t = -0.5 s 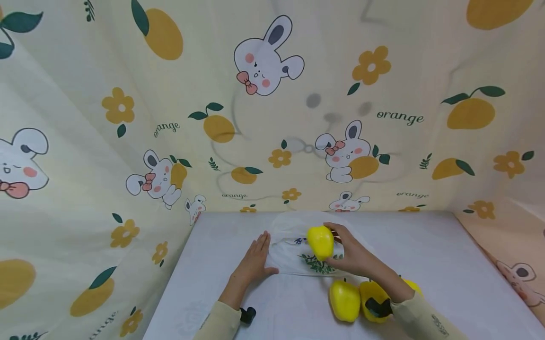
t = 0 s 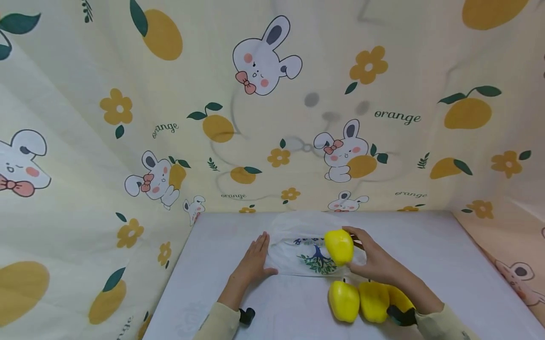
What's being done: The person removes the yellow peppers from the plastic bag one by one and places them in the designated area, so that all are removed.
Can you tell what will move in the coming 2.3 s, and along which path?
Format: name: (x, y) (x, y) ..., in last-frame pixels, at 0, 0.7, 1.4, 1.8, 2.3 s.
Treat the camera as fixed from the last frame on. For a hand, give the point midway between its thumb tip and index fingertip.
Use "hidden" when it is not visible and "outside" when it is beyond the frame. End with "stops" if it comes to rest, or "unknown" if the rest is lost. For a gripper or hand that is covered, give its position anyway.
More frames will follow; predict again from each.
yellow pepper: (339, 246) (369, 242) (402, 250) (421, 257) (431, 275)
right hand: (350, 247) (379, 243) (411, 251) (431, 258) (442, 273)

